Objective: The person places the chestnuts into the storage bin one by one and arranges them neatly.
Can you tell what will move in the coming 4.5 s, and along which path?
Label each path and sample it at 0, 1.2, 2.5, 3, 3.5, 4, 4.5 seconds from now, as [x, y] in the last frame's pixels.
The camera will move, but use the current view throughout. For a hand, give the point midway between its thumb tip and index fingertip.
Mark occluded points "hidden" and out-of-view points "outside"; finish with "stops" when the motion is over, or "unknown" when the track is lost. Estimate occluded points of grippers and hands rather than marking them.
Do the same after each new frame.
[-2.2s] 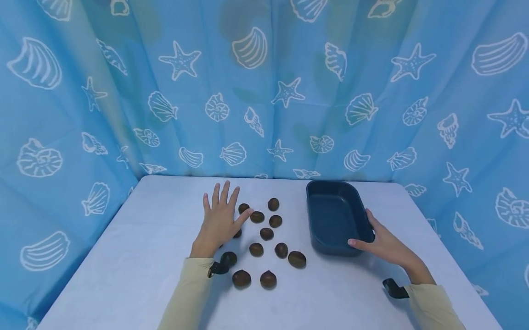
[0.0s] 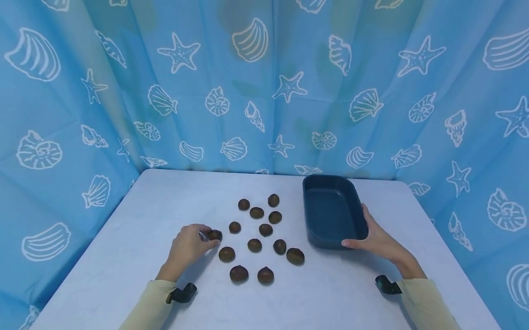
brown chestnut: [215, 236] [231, 221] [304, 209] [326, 214] [339, 218] [342, 223] [340, 230]
left hand: [221, 234] [235, 221] [305, 208] [326, 212] [340, 216] [342, 222] [342, 228]

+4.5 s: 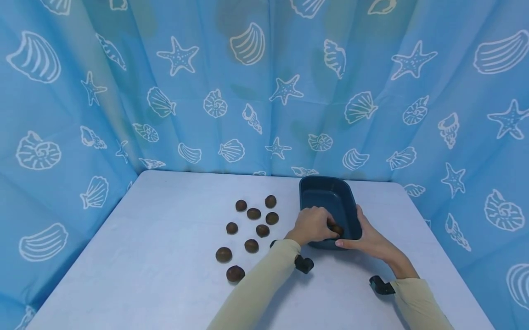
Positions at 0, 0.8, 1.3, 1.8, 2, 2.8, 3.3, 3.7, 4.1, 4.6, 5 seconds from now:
brown chestnut: [232, 227] [232, 227] [232, 227] [232, 227] [232, 227] [232, 227] [231, 228] [232, 228] [232, 228] [235, 219] [238, 212]
left hand: [338, 228] [337, 233] [337, 225] [299, 201] [272, 196] [240, 208] [238, 221] [238, 227] [239, 227] [242, 220] [245, 212]

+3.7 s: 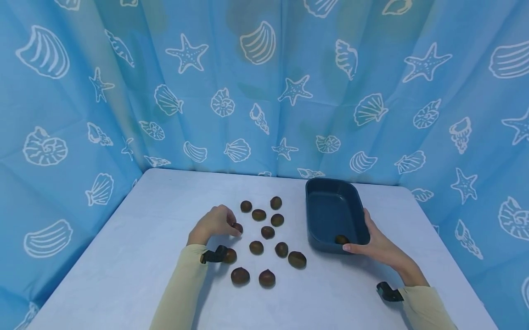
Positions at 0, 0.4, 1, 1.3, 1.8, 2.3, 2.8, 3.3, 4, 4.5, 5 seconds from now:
brown chestnut: [237, 229] [238, 229] [241, 220] [244, 213] [256, 205] [274, 205] [299, 207] [318, 215] [330, 226] [330, 235] [330, 236]
left hand: [243, 228] [244, 228] [247, 221] [251, 213] [261, 205] [278, 204] [302, 206] [322, 214] [332, 225] [333, 234] [334, 236]

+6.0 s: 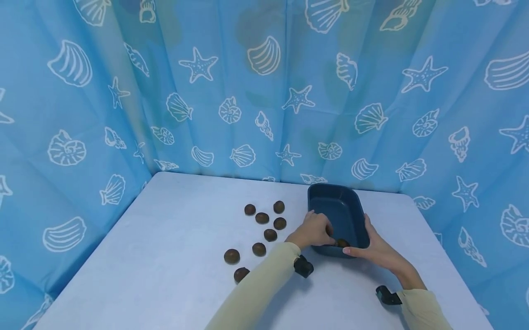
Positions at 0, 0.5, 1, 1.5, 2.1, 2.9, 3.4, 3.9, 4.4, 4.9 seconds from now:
brown chestnut: [232, 257] [232, 257] [232, 257] [232, 257] [232, 257] [233, 257] [234, 256] [236, 242] [255, 231] [278, 215]
left hand: [336, 236] [321, 216] [272, 208] [245, 218] [239, 238] [238, 253] [239, 254] [242, 241] [260, 231] [281, 215]

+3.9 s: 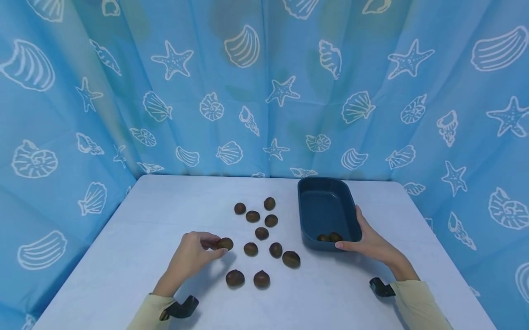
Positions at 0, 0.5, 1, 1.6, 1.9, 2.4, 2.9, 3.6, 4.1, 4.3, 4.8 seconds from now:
brown chestnut: [225, 244] [243, 232] [266, 214] [291, 204] [303, 204] [313, 210] [318, 218] [318, 226] [319, 229] stops
left hand: [231, 243] [248, 231] [269, 214] [293, 204] [305, 203] [315, 209] [320, 216] [320, 226] [321, 228] [320, 229] [321, 223]

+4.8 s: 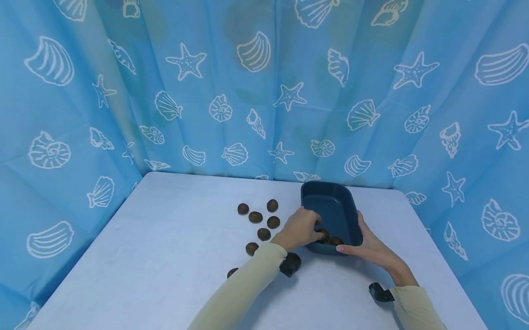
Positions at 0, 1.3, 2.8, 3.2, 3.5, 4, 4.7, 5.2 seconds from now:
brown chestnut: [243, 209] [243, 209] [244, 208] [243, 209] [242, 209] [241, 203] [256, 196] [272, 195]
left hand: [323, 226] [245, 191] [248, 207] [248, 207] [247, 208] [245, 203] [259, 196] [275, 195]

